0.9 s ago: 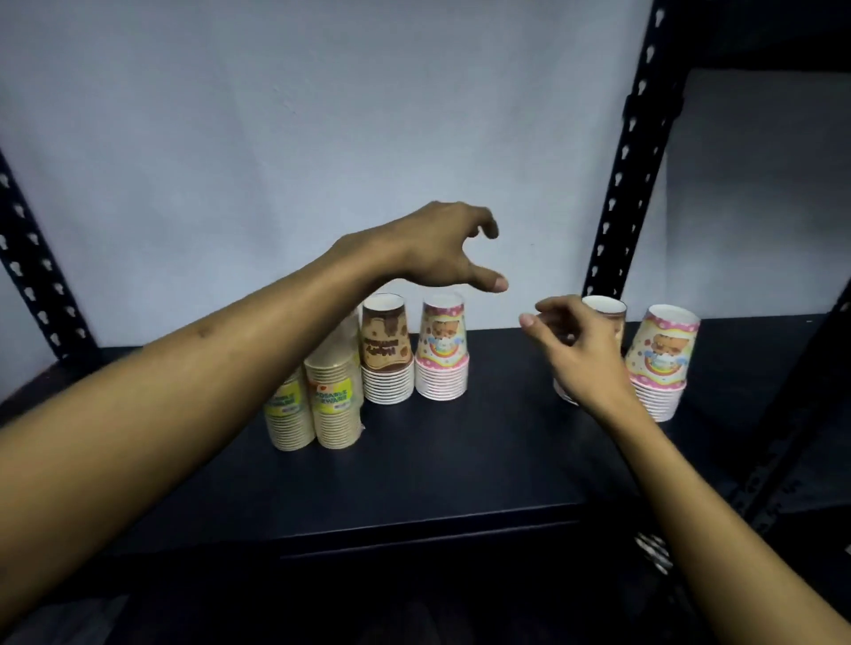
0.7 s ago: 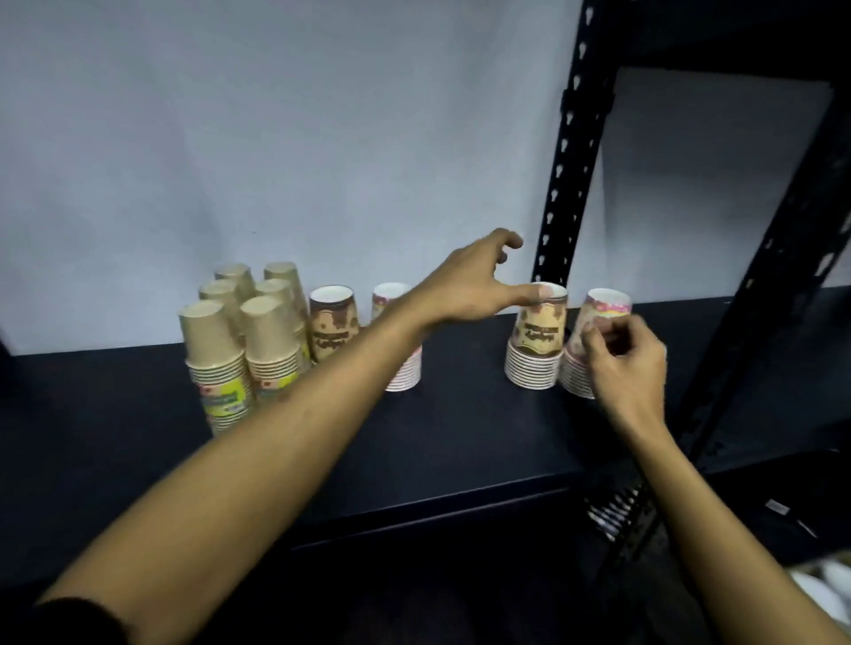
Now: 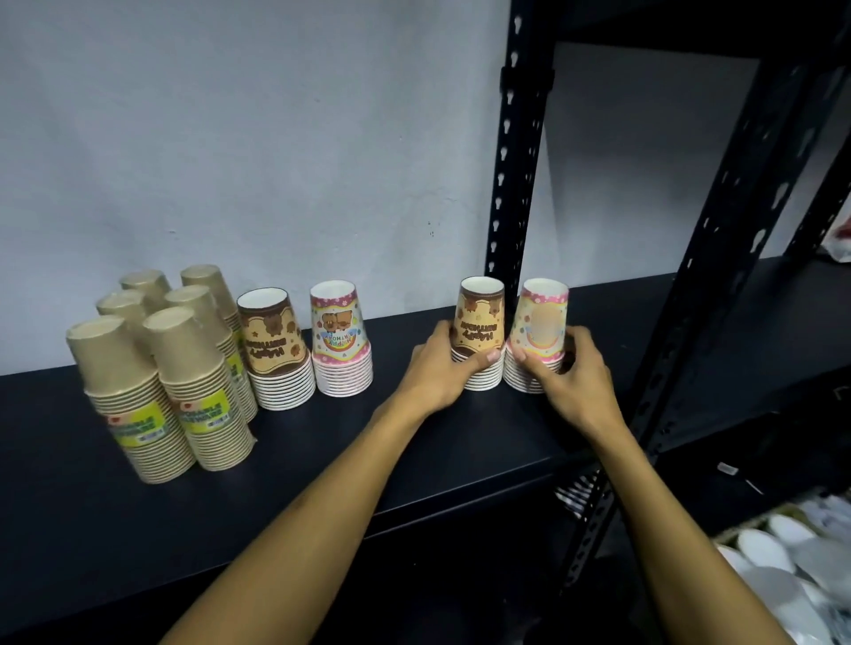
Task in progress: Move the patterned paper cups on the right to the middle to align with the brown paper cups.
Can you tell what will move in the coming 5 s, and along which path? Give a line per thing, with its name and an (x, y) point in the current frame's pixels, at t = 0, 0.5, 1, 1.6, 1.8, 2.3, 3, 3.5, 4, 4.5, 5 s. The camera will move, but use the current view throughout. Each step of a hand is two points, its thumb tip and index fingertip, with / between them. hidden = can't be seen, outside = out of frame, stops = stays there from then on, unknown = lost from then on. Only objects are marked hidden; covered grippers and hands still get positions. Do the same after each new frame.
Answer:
brown patterned paper cup stack: (479, 334) (395, 382) (361, 405) (296, 395) (283, 392) stops
pink patterned paper cup stack: (537, 335) (465, 378) (437, 396) (379, 381) (358, 376) (352, 374) (354, 372) (355, 371) (357, 371) (354, 373) (352, 376)
left hand: (499, 351)/(465, 328) (417, 409)/(383, 366) (384, 399)/(327, 324) (310, 360)/(319, 316) (297, 359)/(305, 313) (294, 353)/(301, 310) (293, 353)/(304, 313) (295, 356)/(304, 313) outside (119, 353)/(166, 356) (83, 309)/(140, 325)
right hand: (518, 353)/(549, 333) (443, 410)/(477, 377) (422, 406)/(458, 346) (364, 362)/(374, 317) (340, 358)/(349, 312) (332, 356)/(341, 311) (331, 357)/(342, 305) (333, 356)/(342, 310) (397, 304)/(384, 319) (384, 318)/(337, 348) (384, 280)/(369, 298)

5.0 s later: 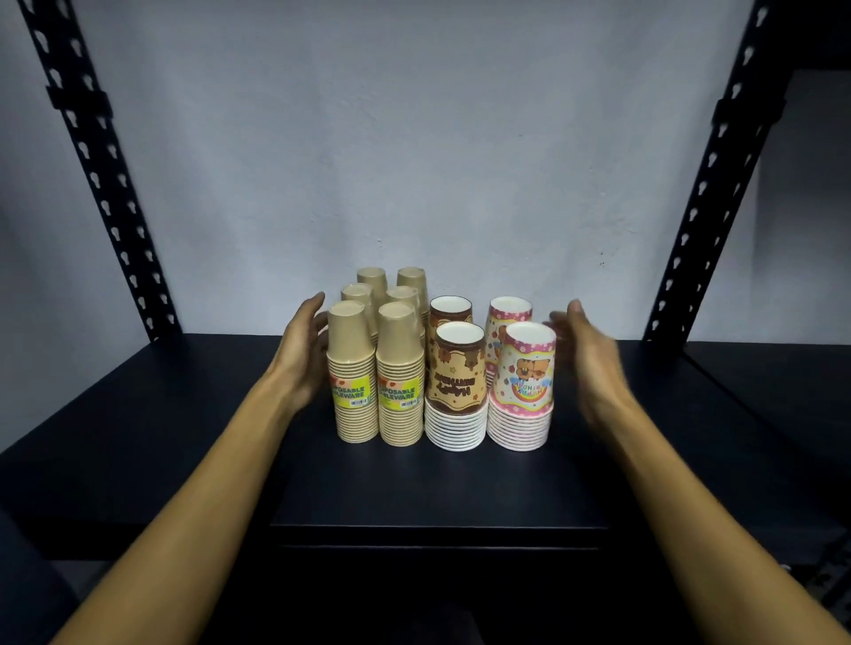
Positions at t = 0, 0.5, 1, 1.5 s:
left hand: (328, 294)/(353, 312) (382, 271)/(388, 269) (374, 270)/(382, 271) (372, 228)/(393, 244)
right hand: (568, 303)/(542, 319) (401, 274)/(410, 257) (397, 278)/(404, 269) (452, 296)/(455, 284)

